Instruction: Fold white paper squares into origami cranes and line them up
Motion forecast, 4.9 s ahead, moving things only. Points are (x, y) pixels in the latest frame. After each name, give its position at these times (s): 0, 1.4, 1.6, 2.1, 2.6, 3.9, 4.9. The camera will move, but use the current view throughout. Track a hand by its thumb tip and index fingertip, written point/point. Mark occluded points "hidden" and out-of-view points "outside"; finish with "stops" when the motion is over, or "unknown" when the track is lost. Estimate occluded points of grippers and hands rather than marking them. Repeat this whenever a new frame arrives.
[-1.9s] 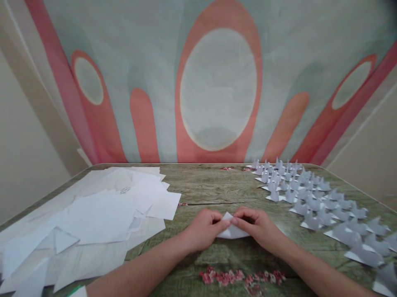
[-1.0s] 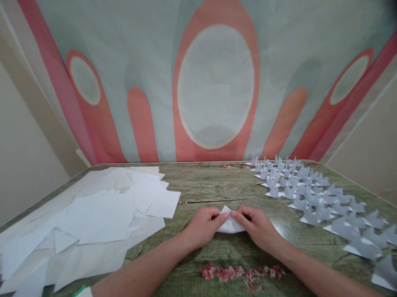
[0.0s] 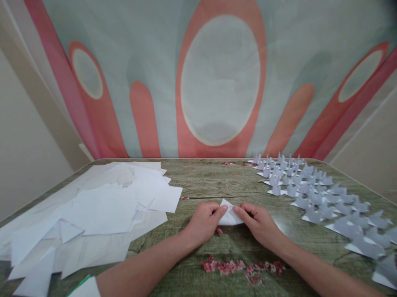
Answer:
partly folded white paper square: (229, 214) (231, 221) (231, 222) (229, 223) (229, 224) (227, 221) (224, 218)
left hand: (229, 207)/(226, 222) (232, 214)/(224, 230) (232, 214)/(227, 227) (231, 212)/(231, 218) (231, 212)/(230, 222) (228, 207)/(230, 216) (219, 216)/(221, 197)
right hand: (235, 208)/(246, 222) (235, 212)/(237, 219) (235, 212)/(237, 219) (234, 213)/(237, 220) (236, 213)/(236, 219) (235, 211)/(237, 218) (238, 225)/(230, 230)

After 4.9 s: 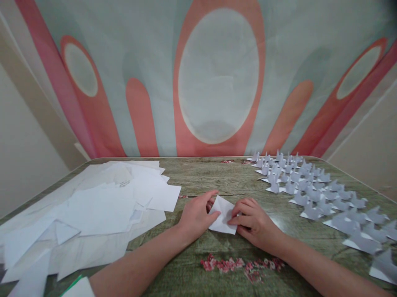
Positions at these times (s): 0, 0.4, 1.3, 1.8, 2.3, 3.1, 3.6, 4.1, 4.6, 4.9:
partly folded white paper square: (223, 216) (224, 216) (219, 209) stops
left hand: (218, 214)/(219, 195) (222, 222)/(224, 225) (212, 216)/(215, 206) (214, 222)/(220, 214) (212, 221)/(218, 214) (210, 219)/(219, 211) stops
right hand: (237, 223)/(228, 228) (236, 225)/(227, 226) (223, 203)/(230, 211) (220, 204)/(228, 209) (229, 217)/(226, 208) (233, 210)/(229, 205) (234, 211)/(230, 202) (233, 207)/(230, 208) stops

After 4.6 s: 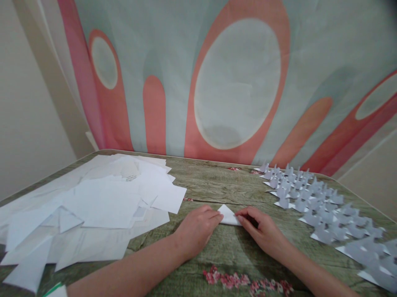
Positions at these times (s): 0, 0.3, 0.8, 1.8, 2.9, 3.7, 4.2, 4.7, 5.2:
left hand: (216, 225)/(226, 220) (216, 224)/(226, 219) (216, 222)/(225, 218) (218, 218)/(226, 216) (218, 220)/(227, 217) (221, 228)/(228, 222) (220, 228)/(228, 222) (223, 231)/(227, 220) (224, 232)/(226, 221)
right hand: (240, 218)/(237, 220) (240, 219)/(237, 218) (241, 216)/(237, 217) (240, 217)/(237, 216) (233, 204)/(228, 205) (232, 211)/(227, 213) stops

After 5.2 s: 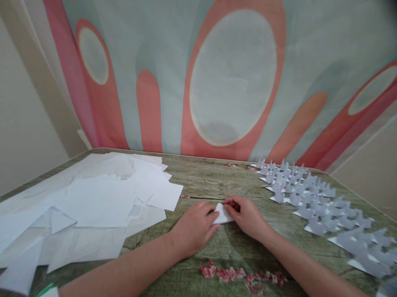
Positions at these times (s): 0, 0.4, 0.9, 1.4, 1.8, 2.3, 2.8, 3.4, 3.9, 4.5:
left hand: (220, 228)/(222, 217) (219, 227)/(223, 217) (221, 229)/(222, 216) (221, 230)/(223, 216) (222, 232)/(225, 217) (223, 233)/(226, 217) (223, 238)/(225, 219) (227, 243)/(225, 217) (226, 243)/(225, 217) (226, 239)/(226, 217)
right hand: (227, 206)/(223, 207) (226, 207)/(224, 211) (226, 206)/(224, 210) (226, 206)/(224, 209) (226, 206)/(224, 208) (225, 205)/(225, 208) (239, 204)/(229, 206) (233, 230)/(222, 222) (248, 220)/(246, 221) (235, 228)/(228, 218)

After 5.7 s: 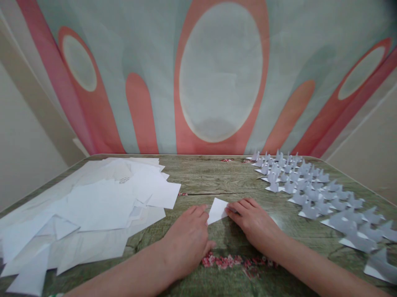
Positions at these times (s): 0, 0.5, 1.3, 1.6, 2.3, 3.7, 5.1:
left hand: (218, 246)/(211, 229) (219, 229)/(216, 196) (222, 236)/(221, 194) (222, 239)/(218, 193) (219, 228)/(216, 192) (220, 221)/(220, 201) unknown
right hand: (235, 218)/(226, 212) (231, 214)/(226, 204) (235, 216)/(227, 218) (237, 215)/(228, 216) (234, 212)/(228, 213) (231, 204)/(233, 212) (224, 201)/(221, 203)

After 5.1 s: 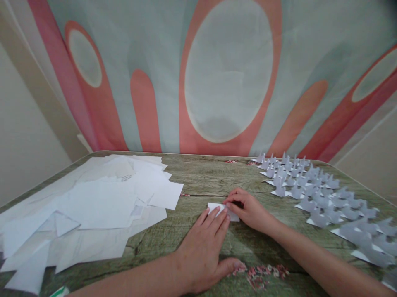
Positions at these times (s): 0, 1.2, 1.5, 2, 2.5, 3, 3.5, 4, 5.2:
right hand: (228, 204)/(224, 206) (229, 207)/(226, 208) (229, 207)/(226, 208) (229, 207)/(225, 207) (231, 204)/(226, 206) (238, 233)/(224, 225) (235, 234)/(224, 224) (245, 227)/(242, 228) (243, 227)/(238, 226)

